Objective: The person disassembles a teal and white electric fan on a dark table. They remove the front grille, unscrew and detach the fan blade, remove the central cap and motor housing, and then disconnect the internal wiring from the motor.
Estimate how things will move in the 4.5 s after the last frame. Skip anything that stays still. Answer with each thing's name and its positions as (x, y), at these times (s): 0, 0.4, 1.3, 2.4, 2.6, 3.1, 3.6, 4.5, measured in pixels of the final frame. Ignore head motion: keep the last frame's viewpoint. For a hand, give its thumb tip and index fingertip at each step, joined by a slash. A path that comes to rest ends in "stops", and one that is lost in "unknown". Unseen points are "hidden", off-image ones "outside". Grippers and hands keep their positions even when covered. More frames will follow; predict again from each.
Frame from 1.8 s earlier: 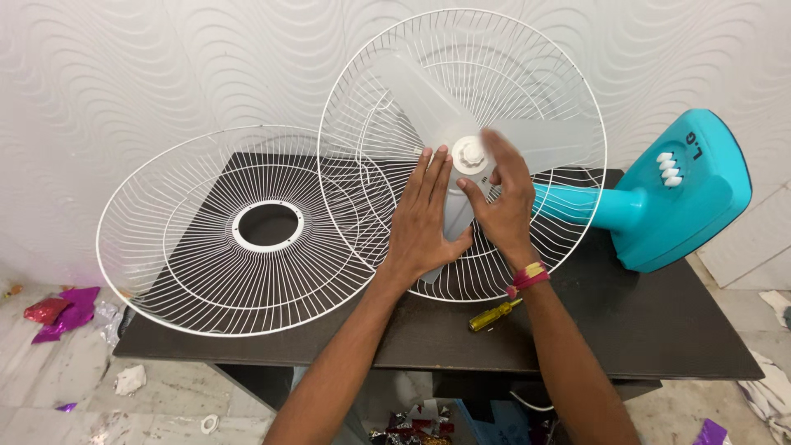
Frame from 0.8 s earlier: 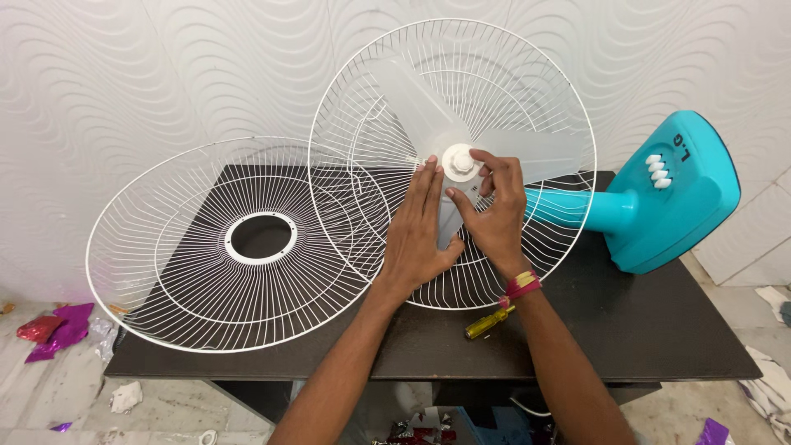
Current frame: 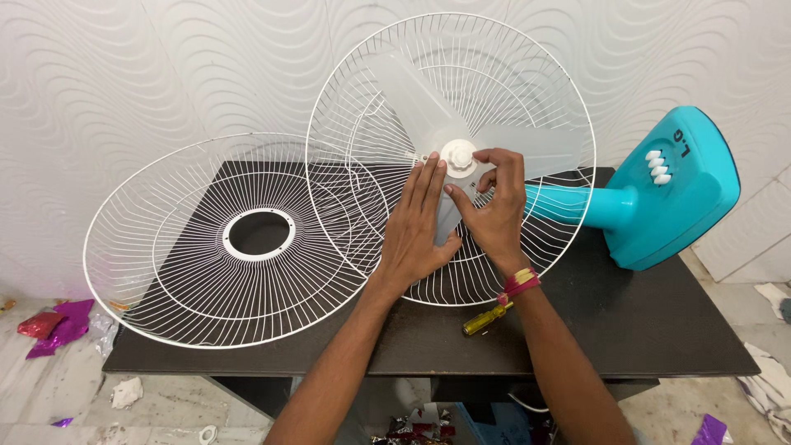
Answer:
white blade cap: (459, 157) (461, 159) (462, 159) (458, 172) (464, 172) (461, 176) (427, 185) (263, 239)
left hand: (450, 238)/(438, 164) (451, 243)/(439, 155) (448, 243)/(447, 157) (450, 240)/(445, 155) (452, 238)/(445, 153) (472, 218)/(448, 163) (432, 199)/(417, 172) (271, 251)/(264, 223)
right hand: (444, 188)/(477, 152) (445, 194)/(473, 144) (446, 194)/(476, 155) (445, 197)/(468, 162) (445, 195)/(475, 164) (445, 198)/(470, 167) (434, 213)/(459, 180) (461, 182)/(475, 162)

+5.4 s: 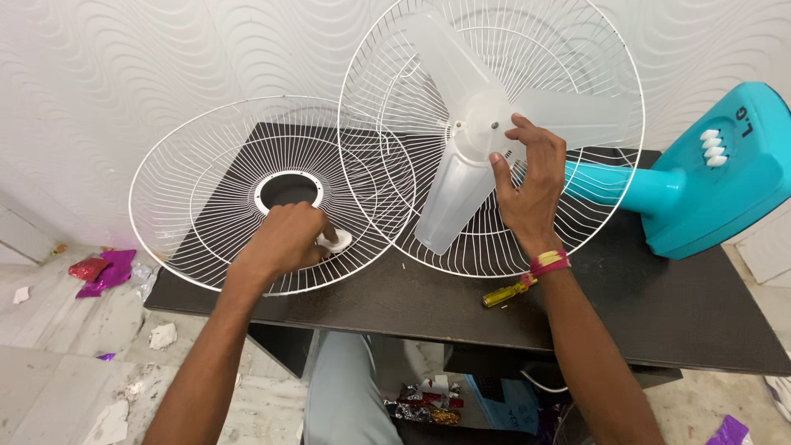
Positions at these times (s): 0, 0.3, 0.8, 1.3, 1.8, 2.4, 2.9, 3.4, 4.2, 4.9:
translucent fan blade: (486, 127) (488, 126) (490, 129) (497, 126) (503, 123) (507, 124) (353, 76) (201, 156) (289, 178) (294, 178)
left hand: (315, 257)/(330, 241) (323, 262)/(330, 235) (362, 225)/(355, 216) (476, 137)/(439, 124) (510, 127)/(501, 126) (506, 125)/(496, 118) (332, 64)/(356, 82) (186, 160)/(194, 160) (275, 180)/(287, 178) (302, 187)/(275, 157)
right hand: (491, 154)/(507, 136) (492, 152)/(511, 124) (545, 158)/(549, 136) (527, 145)/(517, 172) (515, 152)/(525, 165) (537, 155)/(531, 165) (548, 142)/(527, 161) (524, 143)/(509, 161) (518, 147)/(504, 163) (518, 145)/(503, 164)

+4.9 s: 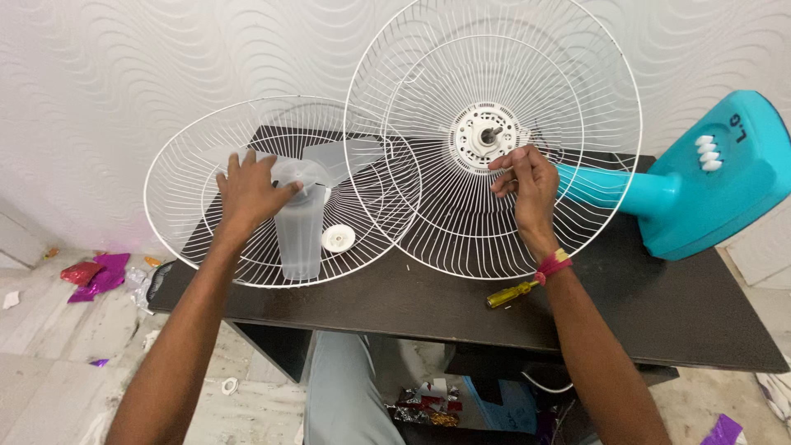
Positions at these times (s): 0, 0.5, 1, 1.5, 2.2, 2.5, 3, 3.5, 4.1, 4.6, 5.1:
left hand: (304, 188)/(276, 157) (396, 179)/(376, 147) (389, 166)/(342, 148) (398, 180)/(359, 159) (382, 187)/(342, 163) (371, 178)/(348, 164) (368, 181)/(352, 159) (431, 192)/(408, 156) (475, 166)/(476, 122) (475, 164)/(474, 125) (477, 165)/(469, 133)
right hand: (518, 148)/(503, 166) (496, 166)/(510, 148) (483, 173)/(511, 141) (478, 166)/(504, 130) (468, 169)/(468, 133) (471, 162)/(479, 126) (477, 170)/(475, 135) (476, 163)/(509, 132) (479, 164)/(508, 144) (479, 164)/(505, 142) (485, 162)/(505, 136)

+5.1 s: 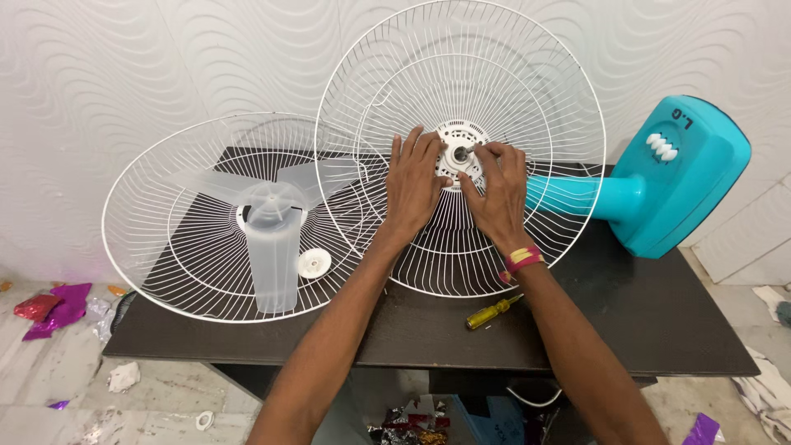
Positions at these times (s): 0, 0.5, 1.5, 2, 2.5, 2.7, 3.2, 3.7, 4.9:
left hand: (453, 179)/(443, 147) (447, 177)/(445, 151) (438, 178)/(431, 141) (436, 176)/(432, 134) (439, 175)/(435, 135) (439, 177)/(435, 135) (441, 175)/(435, 140) (442, 175)/(437, 141) (438, 176)/(454, 133)
right hand: (460, 176)/(478, 150) (472, 164)/(467, 137) (444, 166)/(461, 133) (441, 168)/(464, 136) (450, 174)/(444, 142) (452, 174)/(458, 127) (458, 172)/(473, 134) (481, 160)/(470, 139) (447, 177)/(469, 133)

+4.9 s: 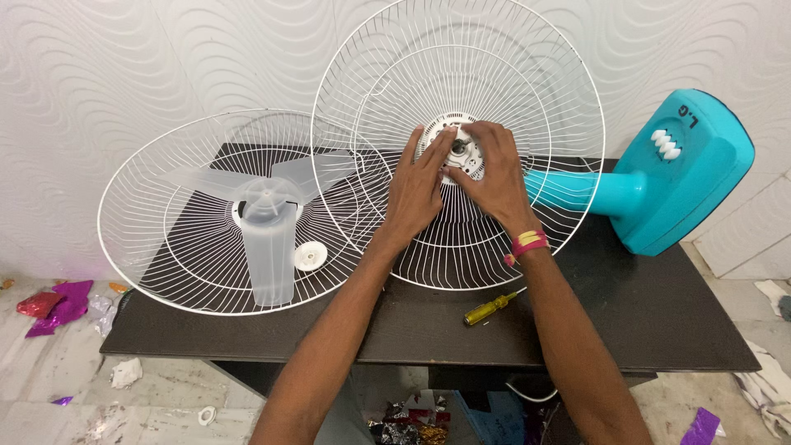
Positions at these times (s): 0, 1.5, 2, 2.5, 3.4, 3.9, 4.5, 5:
left hand: (435, 172)/(451, 129) (440, 170)/(435, 127) (454, 176)/(436, 119) (451, 178)/(447, 122) (451, 183)/(441, 129) (454, 183)/(444, 158) (453, 184)/(442, 172) (456, 185)/(438, 126)
right hand: (444, 173)/(466, 128) (463, 141)/(461, 139) (463, 143)/(460, 139) (463, 143)/(461, 137) (463, 143)/(461, 135) (466, 147)/(464, 134) stops

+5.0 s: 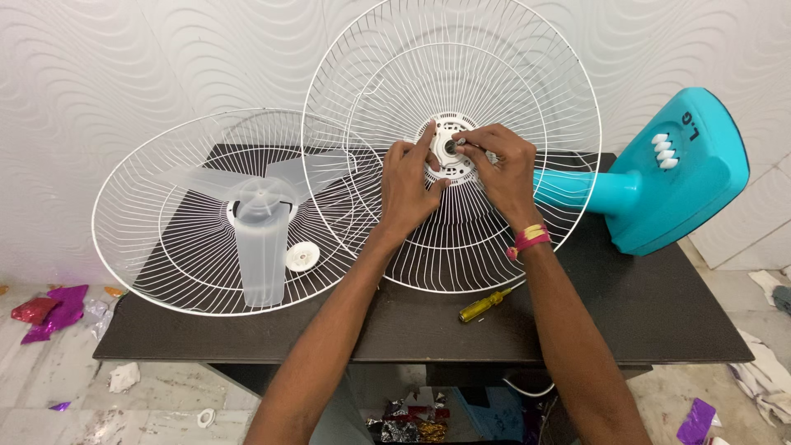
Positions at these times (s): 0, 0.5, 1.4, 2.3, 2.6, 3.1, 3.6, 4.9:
left hand: (451, 183)/(432, 125) (452, 185)/(438, 165) (450, 186)/(445, 129) (449, 184)/(437, 132) (452, 184)/(441, 127) (450, 182)/(439, 124) (448, 183)/(441, 124) (449, 184)/(439, 134)

